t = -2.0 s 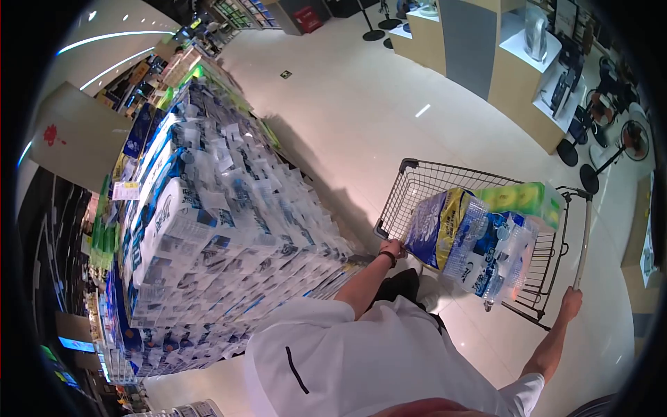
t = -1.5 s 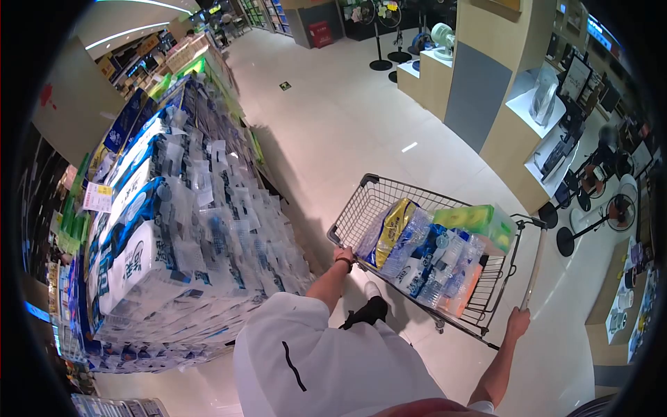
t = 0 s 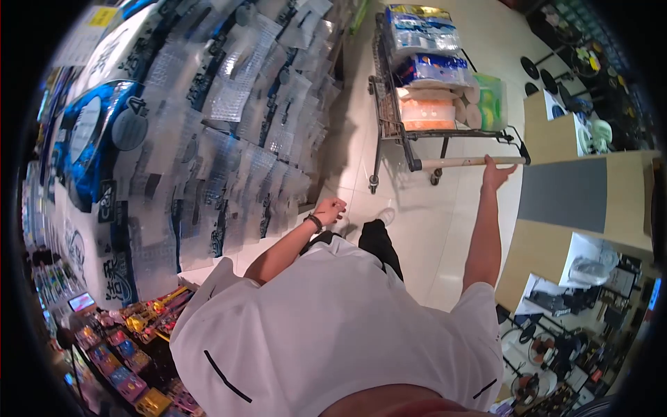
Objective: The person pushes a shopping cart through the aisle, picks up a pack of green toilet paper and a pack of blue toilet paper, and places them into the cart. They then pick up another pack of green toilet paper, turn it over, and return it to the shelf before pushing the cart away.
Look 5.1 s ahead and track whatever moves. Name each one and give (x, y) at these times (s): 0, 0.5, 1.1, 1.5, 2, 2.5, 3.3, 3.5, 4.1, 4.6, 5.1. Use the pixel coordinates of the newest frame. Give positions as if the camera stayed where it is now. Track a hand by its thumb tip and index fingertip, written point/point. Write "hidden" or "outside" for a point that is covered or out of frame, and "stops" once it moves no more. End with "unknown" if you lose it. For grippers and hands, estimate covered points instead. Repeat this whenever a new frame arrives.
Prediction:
metal shopping cart: (438, 94) (437, 48) (419, 31) (427, 20) (428, 7) outside outside outside outside outside outside
left hand: (342, 205)/(345, 205) (367, 180)/(368, 177) (394, 106)/(394, 98) (414, 66)/(412, 62) (408, 44)/(407, 41) (404, 25)/(402, 11) (411, 79)/(407, 78) (411, 64)/(408, 65) (404, 41)/(403, 43) (404, 54)/(402, 57) (425, 38)/(422, 41)
right hand: (487, 156)/(510, 165) (487, 95)/(490, 102) (461, 70)/(465, 84) (472, 71)/(477, 80) (470, 55)/(475, 63) (461, 33)/(468, 47) (462, 21)/(471, 26) (468, 22)/(478, 25) (475, 20)/(482, 21) (457, 11)/(441, 2) (460, 6)/(454, 5)

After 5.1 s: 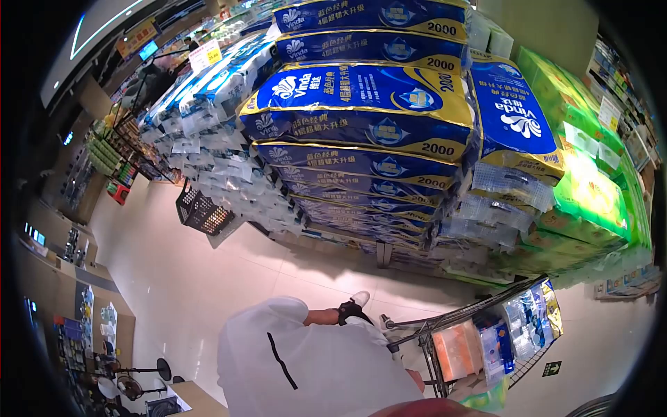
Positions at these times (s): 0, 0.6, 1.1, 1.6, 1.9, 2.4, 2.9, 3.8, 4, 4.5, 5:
metal shopping cart: (485, 344) (500, 371) (524, 373) (554, 368) (570, 363) (582, 356) (591, 354) (604, 348) (605, 342) (609, 327) (616, 312)
left hand: (360, 324)/(361, 322) (381, 344)/(382, 342) (404, 346)/(407, 344) (518, 346)/(526, 332) (532, 351)/(533, 347) (553, 355)/(551, 350) (563, 364)/(554, 361) (574, 397)/(577, 388) (578, 395)/(582, 386) (588, 385)/(589, 375) (605, 369)/(604, 360)
right hand: (400, 377)/(404, 370) (422, 393)/(430, 386) (457, 386)/(466, 383) (498, 372)/(505, 372) (523, 369)/(527, 369) (552, 405)/(545, 411) (569, 404)/(562, 409) (598, 388)/(595, 389) (600, 383)/(599, 384) (611, 367)/(610, 368) (621, 345)/(620, 346)

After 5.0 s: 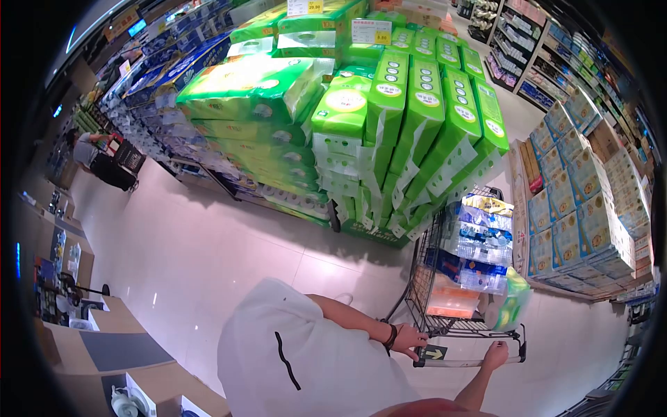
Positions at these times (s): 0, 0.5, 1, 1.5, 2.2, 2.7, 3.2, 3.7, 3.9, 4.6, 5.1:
metal shopping cart: (467, 273) (498, 272) (510, 266) (513, 237) (508, 193) (517, 170) (523, 160) (513, 147) (510, 140) (495, 134) (492, 127)
green toilet paper pack: (491, 117) (491, 117) (491, 117) (491, 117) (491, 117) (491, 117) (491, 117) (491, 117) (491, 117) (488, 110) (478, 114)
left hand: (414, 361)/(421, 346) (463, 361)/(464, 344) (472, 334)/(471, 321) (472, 305)/(470, 291) (493, 250)/(491, 237) (495, 218)/(493, 208) (504, 202)/(500, 186) (504, 187)/(500, 171) (503, 181)/(497, 166) (480, 119)/(469, 98) (476, 132)/(463, 107)
right hand: (497, 342)/(498, 343) (528, 315)/(528, 317) (528, 302)/(526, 304) (516, 283)/(515, 284) (524, 234)/(527, 227) (526, 210)/(523, 202) (529, 193)/(526, 184) (526, 181)/(523, 173) (523, 175)/(519, 168) (516, 154)/(514, 151) (511, 148)/(509, 145)

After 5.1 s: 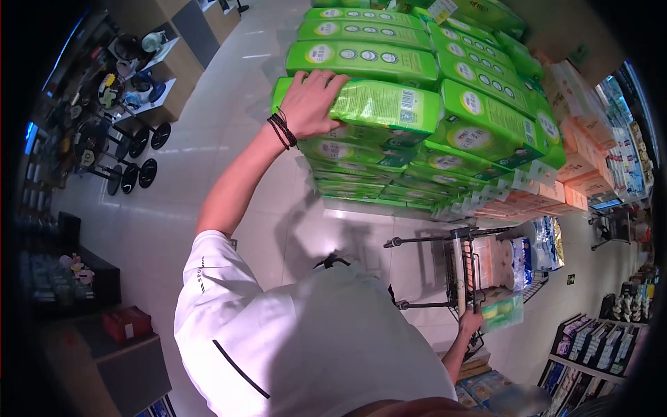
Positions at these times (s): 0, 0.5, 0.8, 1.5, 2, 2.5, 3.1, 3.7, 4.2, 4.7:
metal shopping cart: (500, 269) (524, 269) stops
green toilet paper pack: (357, 108) (407, 155) (435, 176) (394, 159) (405, 158) (405, 157) (399, 152) (386, 140) (390, 144) (411, 162)
left hand: (339, 123)/(347, 77) (395, 125)/(457, 132) (430, 165)/(474, 153) (388, 194)/(393, 163) (398, 192)/(399, 157) (399, 191)/(399, 156) (383, 155)/(385, 131) (351, 148)/(392, 139) (363, 154)/(389, 144) (420, 213)/(402, 149)
right hand: (470, 306)/(478, 305) (498, 216)/(474, 194) (469, 184)/(430, 168) (430, 162)/(401, 153) (434, 163)/(401, 156) (434, 162)/(402, 155) (457, 166)/(433, 155) (429, 233)/(464, 155) (431, 224)/(464, 159) (455, 170)/(417, 159)

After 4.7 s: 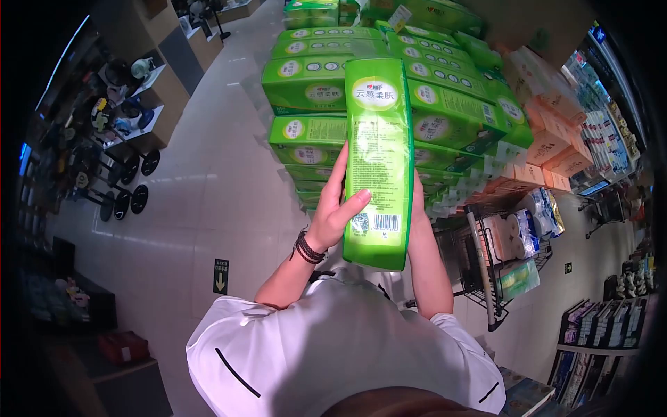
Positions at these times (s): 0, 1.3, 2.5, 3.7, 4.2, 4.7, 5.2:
metal shopping cart: (508, 245) (508, 245) (508, 245) (498, 234) (480, 235) (462, 242) (446, 276)
green toilet paper pack: (378, 162) (330, 143) (325, 110) stops
left hand: (368, 194)/(349, 142) (275, 180)/(271, 168) (288, 140)/(269, 126) (289, 272)/(288, 275) (310, 243)/(309, 243) (319, 249)/(317, 248) (375, 235)/(370, 215)
right hand: (409, 157)/(373, 152) (388, 170)/(405, 145) (463, 216)/(471, 209) (464, 257)/(472, 275) (433, 259)/(439, 278) (392, 274)/(395, 289) (364, 328)/(374, 330)

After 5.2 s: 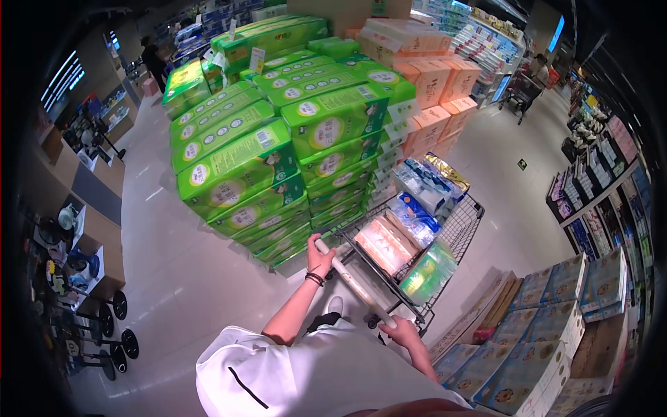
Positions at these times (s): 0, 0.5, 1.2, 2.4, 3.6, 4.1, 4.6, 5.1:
metal shopping cart: (409, 238) (415, 264) (389, 295) (343, 354) (401, 303) (440, 272) (463, 249) (475, 218)
left hand: (335, 248)/(321, 236) (330, 280)/(322, 263) (329, 314)/(321, 317) (294, 368)/(278, 365) (341, 319)/(324, 321) (381, 291)/(363, 293) (404, 265)/(387, 267) (423, 233)/(408, 235)
right hand: (379, 326)/(389, 322) (383, 347)/(392, 346) (378, 375)/(384, 370) outside/(348, 416) (384, 381)/(390, 378) (420, 352)/(425, 350) (440, 326)/(443, 324) (456, 294)/(459, 294)

